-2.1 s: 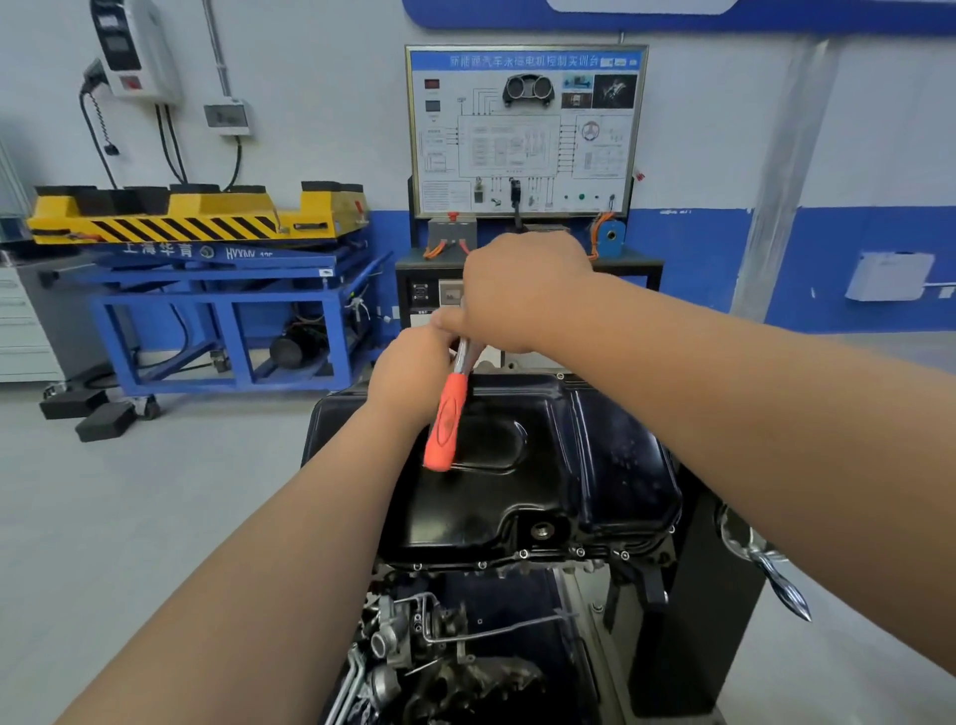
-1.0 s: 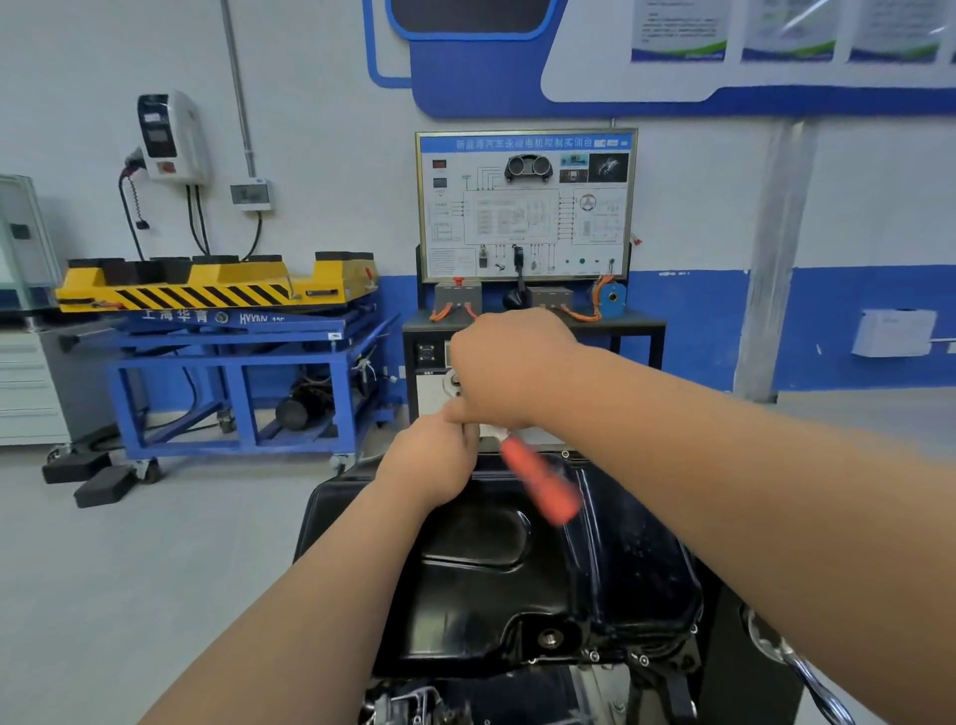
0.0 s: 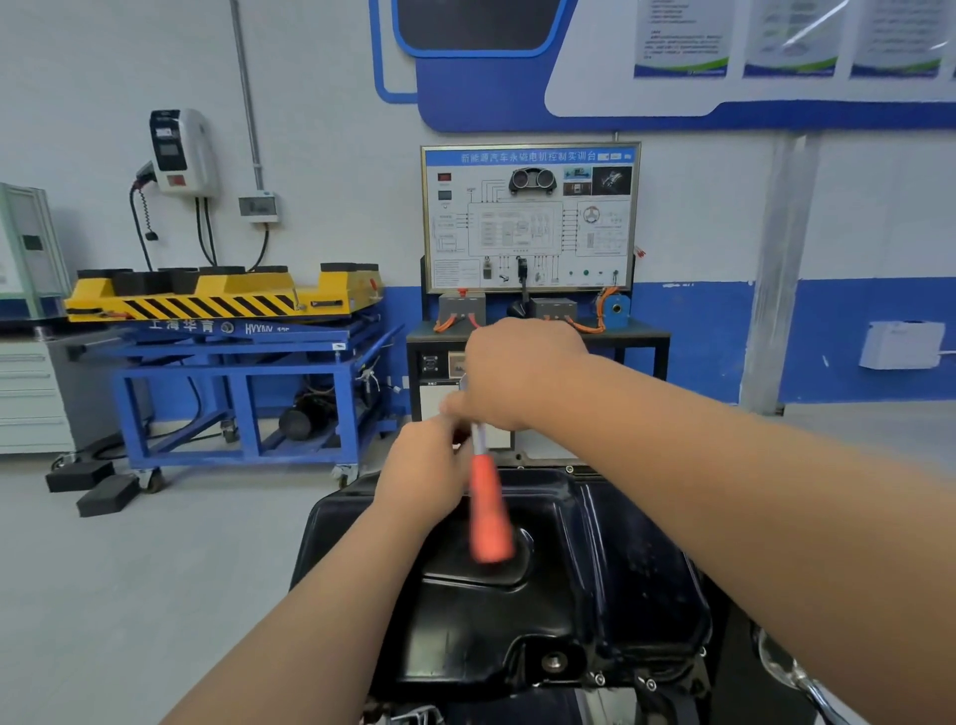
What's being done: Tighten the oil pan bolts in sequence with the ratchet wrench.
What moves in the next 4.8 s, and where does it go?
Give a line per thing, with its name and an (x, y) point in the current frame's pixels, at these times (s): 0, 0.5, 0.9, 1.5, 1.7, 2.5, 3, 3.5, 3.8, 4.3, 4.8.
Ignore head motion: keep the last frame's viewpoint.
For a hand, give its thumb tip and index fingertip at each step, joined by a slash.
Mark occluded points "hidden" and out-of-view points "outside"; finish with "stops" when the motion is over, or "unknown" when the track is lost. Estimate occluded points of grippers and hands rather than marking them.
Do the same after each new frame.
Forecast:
ratchet wrench with red handle: (482, 468) (524, 464) (453, 483) (469, 397) (473, 429) (465, 400) (472, 403) (464, 403) (477, 496) (543, 477) (470, 410)
right hand: (448, 383)/(492, 378) (458, 389)/(490, 393) (441, 390)/(495, 396) (464, 387)/(490, 387) (467, 387)/(471, 379) (456, 401)/(471, 394) (469, 386)/(457, 370) (458, 394)/(460, 376) (440, 408)/(494, 395) (450, 408)/(498, 401) (464, 403)/(495, 403)

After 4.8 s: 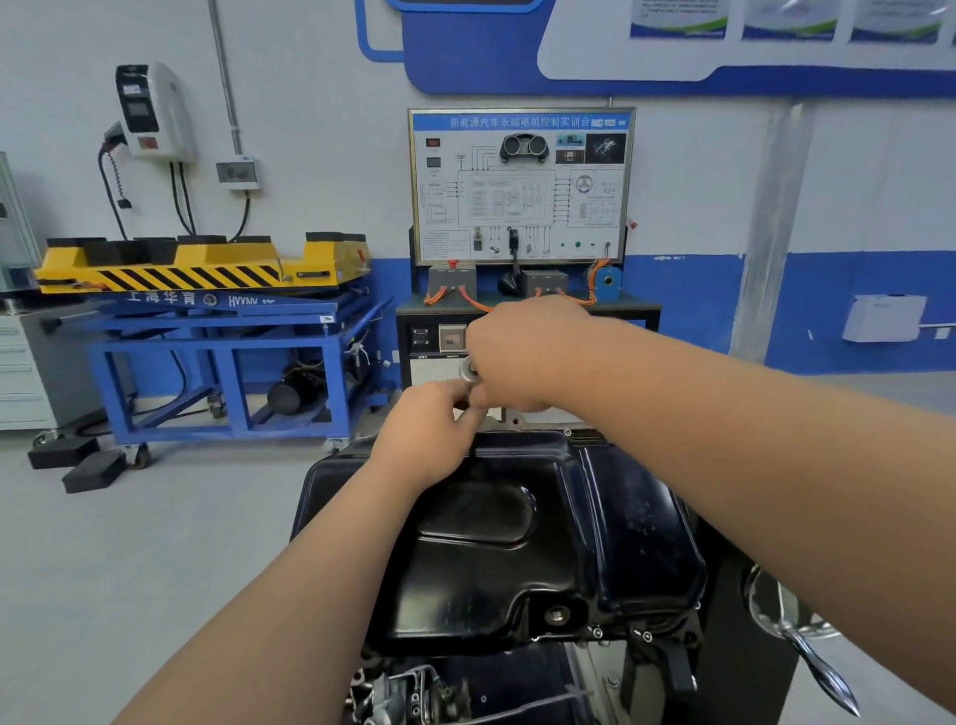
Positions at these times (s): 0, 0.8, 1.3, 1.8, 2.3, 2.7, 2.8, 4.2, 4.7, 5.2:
ratchet wrench with red handle: (471, 371) (495, 460) (573, 420) (477, 378) (486, 382) (478, 387) (483, 386) (460, 391) (460, 385) (460, 379)
left hand: (478, 402)/(472, 425) (471, 407)/(459, 421) (483, 404)/(476, 423) (484, 402)/(478, 419) (485, 405)/(484, 420) (482, 409)/(477, 421) (484, 406)/(485, 417) (489, 411)/(452, 430) (472, 413)/(447, 426) (447, 414)/(440, 426)
right hand: (464, 363)/(497, 361) (450, 388)/(504, 382) (480, 385)/(518, 374) (481, 371)/(502, 365) (495, 361)/(502, 366) (483, 386)/(505, 384) (500, 365)/(497, 366) (456, 373)/(463, 365) (460, 376)/(483, 368) (456, 378)/(485, 372)

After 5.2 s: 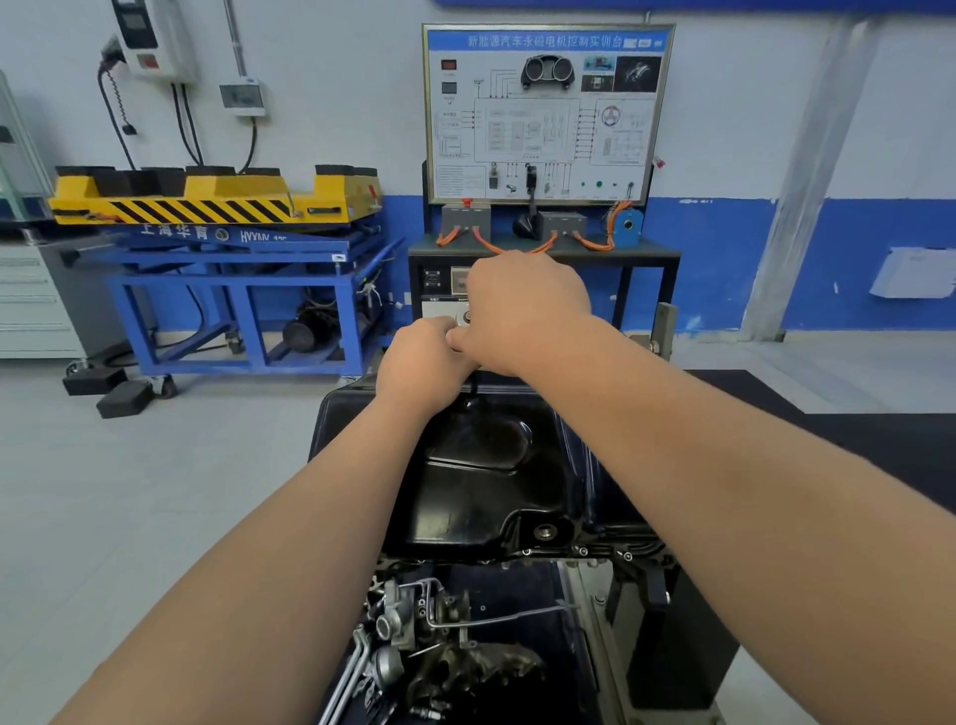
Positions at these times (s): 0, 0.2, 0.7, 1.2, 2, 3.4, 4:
ratchet wrench with red handle: (466, 317) (472, 314) (607, 329) (602, 330) (560, 367) (546, 296) (534, 292)
left hand: (453, 351)/(446, 361) (481, 344)/(455, 362) (535, 324)/(524, 324) (537, 322)/(533, 318) (532, 332)/(525, 347) (543, 330)/(536, 350) (539, 325)/(520, 342)
right hand: (462, 315)/(490, 310) (462, 320)/(497, 308) (523, 269)/(566, 257) (520, 267)/(563, 259) (504, 271)/(563, 278) (566, 271)/(586, 272) (548, 275)/(572, 277)

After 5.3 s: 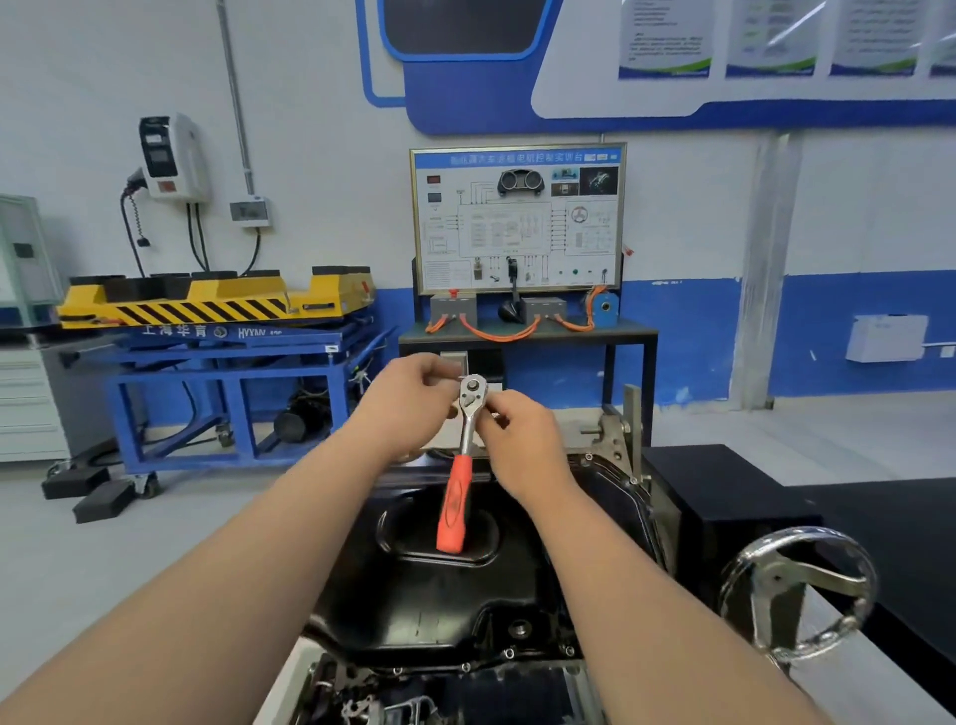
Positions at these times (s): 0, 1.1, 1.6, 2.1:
ratchet wrench with red handle: (462, 465) (438, 463) (442, 333) (435, 332)
left hand: (464, 377)/(473, 378) (497, 390)/(477, 389) (482, 381)/(510, 389) (494, 388)/(519, 379)
right hand: (472, 406)/(460, 420) (494, 420)/(476, 429) (498, 413)/(496, 442) (498, 411)/(496, 429)

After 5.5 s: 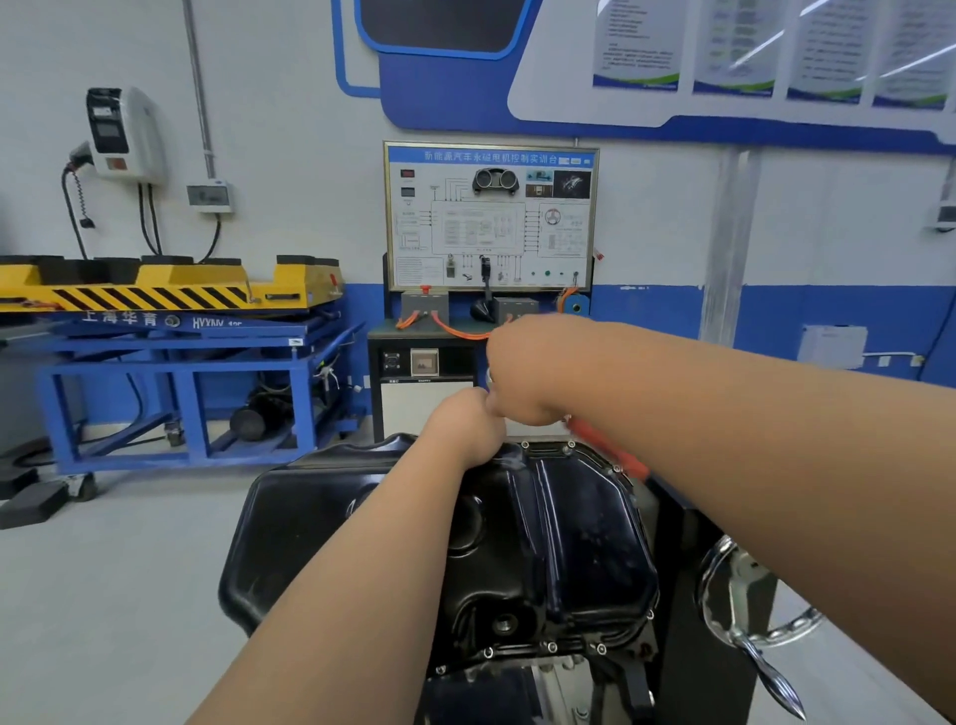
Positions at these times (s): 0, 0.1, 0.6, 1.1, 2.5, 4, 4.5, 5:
ratchet wrench with red handle: (580, 428) (498, 471) (496, 478) (559, 454) (539, 453) (483, 484) (503, 490) (483, 404)
right hand: (507, 378)/(533, 377) (491, 392)/(525, 397) (476, 397)/(518, 392) (497, 380)/(522, 376) (479, 370)/(527, 370) (458, 408)/(516, 401) (478, 410)/(520, 414) (497, 390)/(514, 403)

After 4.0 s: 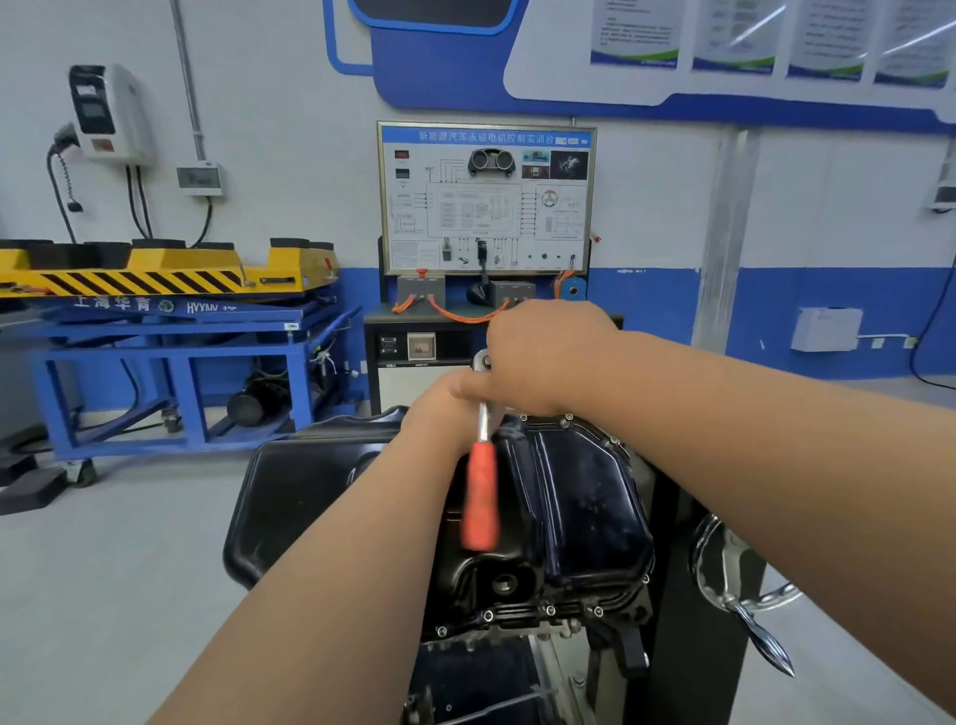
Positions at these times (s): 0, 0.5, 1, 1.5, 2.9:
ratchet wrench with red handle: (482, 453) (502, 459) (482, 375) (556, 273) (563, 429)
left hand: (485, 392)/(499, 395) (492, 389)/(501, 394) (483, 397)/(489, 412) (476, 392)/(487, 403) (473, 400)/(477, 408)
right hand: (457, 376)/(516, 366) (478, 377)/(519, 380) (496, 357)/(513, 370) (504, 353)/(493, 355) (486, 365)/(516, 367)

